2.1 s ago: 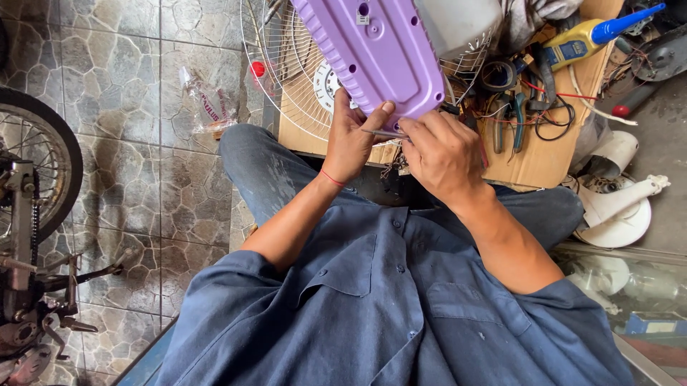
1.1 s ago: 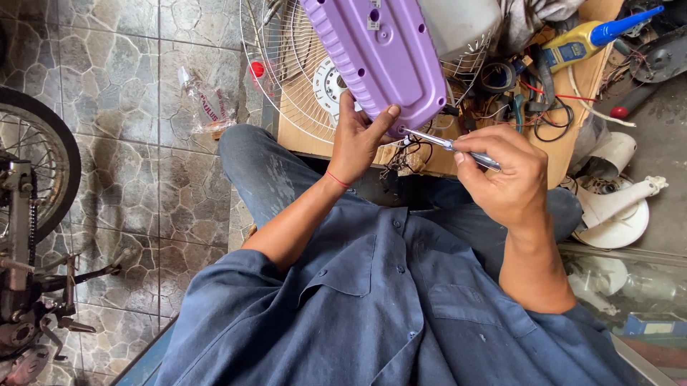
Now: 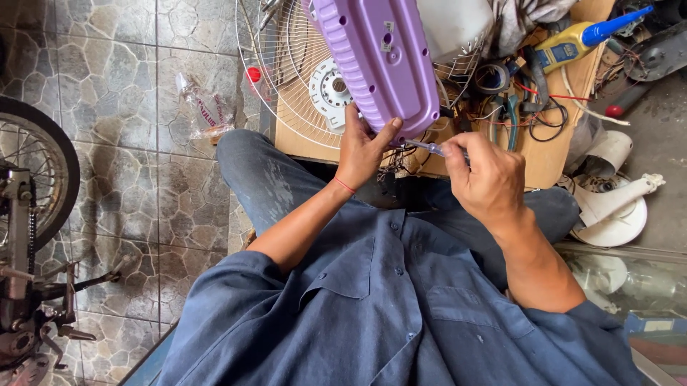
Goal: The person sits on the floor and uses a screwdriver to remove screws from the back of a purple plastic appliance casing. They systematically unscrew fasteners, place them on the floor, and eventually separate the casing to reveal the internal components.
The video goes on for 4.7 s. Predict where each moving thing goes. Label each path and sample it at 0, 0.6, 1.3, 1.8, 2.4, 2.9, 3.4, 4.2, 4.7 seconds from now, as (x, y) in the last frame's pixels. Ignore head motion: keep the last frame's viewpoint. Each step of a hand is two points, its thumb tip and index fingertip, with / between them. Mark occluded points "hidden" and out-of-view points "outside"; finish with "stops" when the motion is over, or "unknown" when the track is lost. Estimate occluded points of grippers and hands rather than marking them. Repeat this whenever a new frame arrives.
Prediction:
clear-handled screwdriver: (435, 149) (437, 161) (424, 157) (438, 158) (431, 156) (421, 154) stops
right hand: (447, 147)/(452, 143) (444, 173)/(462, 171) (444, 171)/(432, 160) (444, 166)/(439, 154) (442, 166)/(441, 159) (430, 170)/(430, 158) (438, 168)/(433, 159) (437, 158)/(432, 155) (433, 158)/(429, 158)

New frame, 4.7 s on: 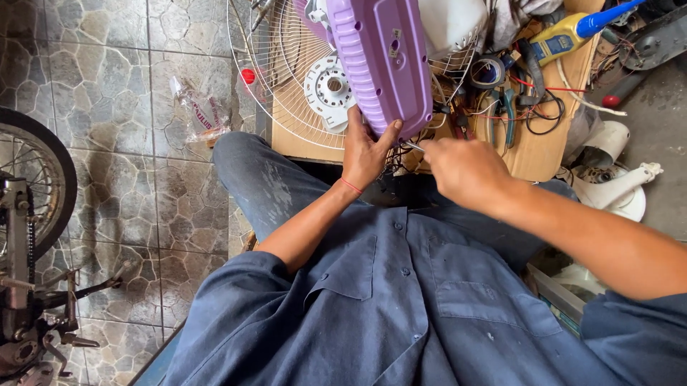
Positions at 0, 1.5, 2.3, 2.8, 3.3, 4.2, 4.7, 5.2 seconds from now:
clear-handled screwdriver: (418, 147) (424, 147) (413, 142) (412, 141) (419, 144) (419, 143) (517, 76) (466, 115)
left hand: (399, 119)/(373, 101) (401, 118)/(371, 101) (404, 117)/(373, 100) (403, 118)/(372, 101) (402, 118)/(372, 100) (400, 118)/(372, 102) (363, 104)/(353, 94) (360, 131)/(326, 56)
right hand: (430, 155)/(425, 155) (433, 147)/(425, 147) (433, 153)/(425, 146) (431, 154)/(422, 144) (429, 146)/(423, 142) (425, 149)/(421, 146) (510, 103)/(518, 95) (455, 128)/(457, 127)

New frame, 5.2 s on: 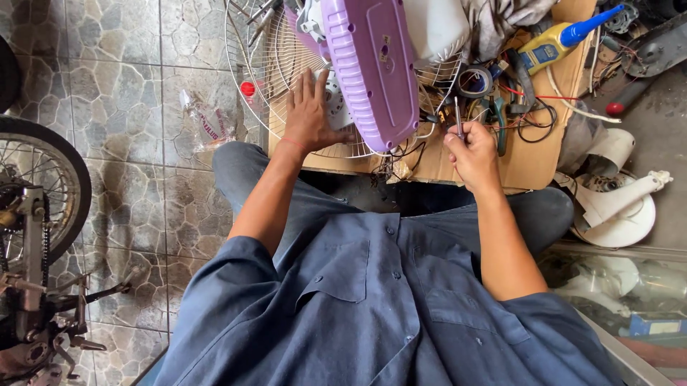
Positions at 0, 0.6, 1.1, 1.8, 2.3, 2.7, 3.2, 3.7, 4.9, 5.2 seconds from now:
purple and white fan body with motor: (371, 66) (371, 66) (371, 66) (371, 66) (371, 66) (371, 66) (371, 66) (371, 66) (372, 55) (351, 66)
clear-handled screwdriver: (459, 123) (463, 125) (461, 124) (438, 137) (439, 140) (440, 140) (442, 139) (444, 138) (448, 138) (443, 115)
white round slotted motor plate: (335, 101) (277, 77) stops
small metal screw: hidden hidden hidden hidden hidden hidden hidden hidden (419, 148) (408, 122)
left hand: (356, 140)/(323, 68) (319, 102)/(265, 60) (339, 99)/(337, 89) (341, 170)/(343, 161) (343, 170)/(339, 158) (351, 179)/(347, 155) (340, 176)/(345, 159) (341, 173)/(343, 166) (393, 78)/(344, 52) (360, 100)/(330, 73)
right hand: (449, 136)/(451, 135) (453, 134)/(452, 136) (447, 135)/(450, 133) (413, 149)/(422, 146) (413, 148)/(422, 144) (416, 149)/(424, 145) (417, 149)/(425, 145) (418, 146)/(428, 144) (423, 150)/(424, 144) (410, 129)/(416, 119)

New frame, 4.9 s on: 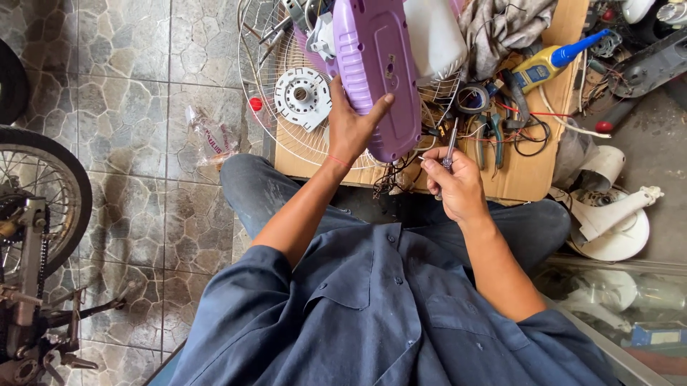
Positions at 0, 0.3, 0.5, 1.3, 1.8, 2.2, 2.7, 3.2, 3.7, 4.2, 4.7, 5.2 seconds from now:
purple and white fan body with motor: (378, 73) (358, 83) (346, 87) (337, 87) (339, 90) (341, 90) (343, 91) (344, 91) (351, 87) (365, 83) stops
clear-handled screwdriver: (450, 150) (445, 128) (406, 103) (353, 96) (398, 116) (389, 117) (373, 112) (362, 103) (369, 100) (409, 93) stops
small metal screw: (422, 160) (413, 134) (380, 109) hidden hidden hidden hidden hidden hidden hidden hidden hidden
left hand: (399, 93)/(352, 70) (367, 114)/(338, 88) (353, 122)/(327, 95) (341, 119)/(319, 94) (344, 123)/(317, 93) (346, 123)/(320, 94) (347, 123)/(322, 97) (349, 122)/(323, 95) (357, 118)/(331, 92) (374, 111)/(343, 84) stops
right hand: (426, 161)/(427, 156) (415, 140)/(419, 131) (382, 111)/(382, 103) (346, 97)/(341, 92) (400, 132)/(404, 94) (396, 122)/(389, 117) (382, 120)/(374, 116) (377, 114)/(370, 110) (388, 114)/(380, 104) (417, 86)/(422, 81) (420, 90)/(420, 81) (416, 94)/(419, 84)

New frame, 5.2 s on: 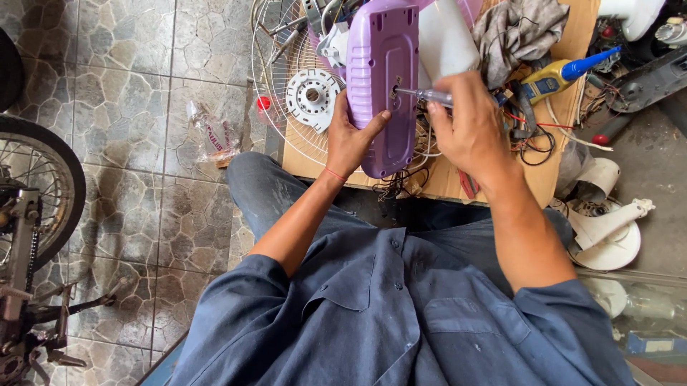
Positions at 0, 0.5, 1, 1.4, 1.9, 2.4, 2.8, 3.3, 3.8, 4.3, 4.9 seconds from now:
clear-handled screwdriver: (429, 95) (423, 97) (418, 93) (414, 95) (417, 92) (416, 91) (416, 92) (424, 95) (410, 90) (420, 93) (486, 136)
left hand: (394, 114)/(361, 87) (396, 115)/(361, 86) (398, 110)/(363, 82) (400, 112)/(366, 81) (403, 110)/(368, 79) (391, 113)/(366, 83) (391, 113)/(365, 84) (391, 113)/(368, 85) (391, 114)/(367, 84) (392, 113)/(369, 84) (348, 53)/(377, 54)
right hand: (436, 101)/(439, 91) (436, 106)/(441, 102) (430, 102)/(431, 98) (425, 100)/(424, 95) (435, 88)/(433, 108) (423, 89)/(425, 89) (423, 92)/(421, 94) (426, 108)/(417, 86) (441, 99)/(424, 94) (421, 98)/(416, 91) (493, 150)/(485, 135)

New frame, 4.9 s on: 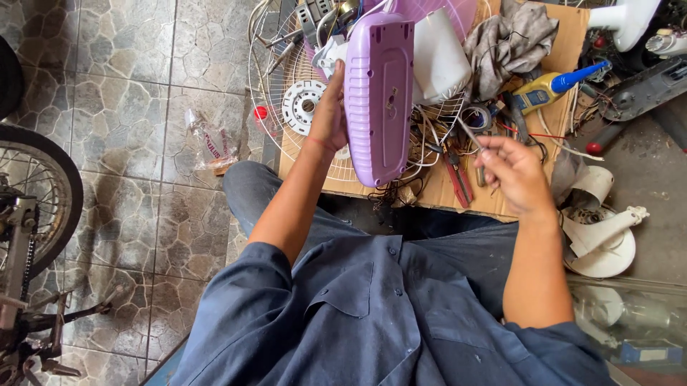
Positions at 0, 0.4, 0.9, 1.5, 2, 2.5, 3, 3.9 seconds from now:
purple and white fan body with motor: (379, 94) (378, 95) (365, 103) (316, 154) (342, 154) (396, 176) (385, 172) (374, 167)
clear-handled screwdriver: (478, 145) (470, 164) (469, 171) (466, 163) (458, 164) hidden hidden hidden
left hand: (340, 64)/(370, 65) (342, 26)/(359, 35) (340, 39)/(349, 43) (291, 101)/(307, 101) (329, 135)/(353, 126) (395, 193)/(416, 179) (382, 182)/(392, 169) (350, 127)/(396, 116)
right hand: (484, 159)/(476, 143) (476, 178)/(473, 168) (475, 183)/(473, 172) (466, 178)/(468, 161) (449, 164)/(457, 146) (471, 133)/(498, 66) (446, 141)/(485, 55) (411, 230)/(420, 186)

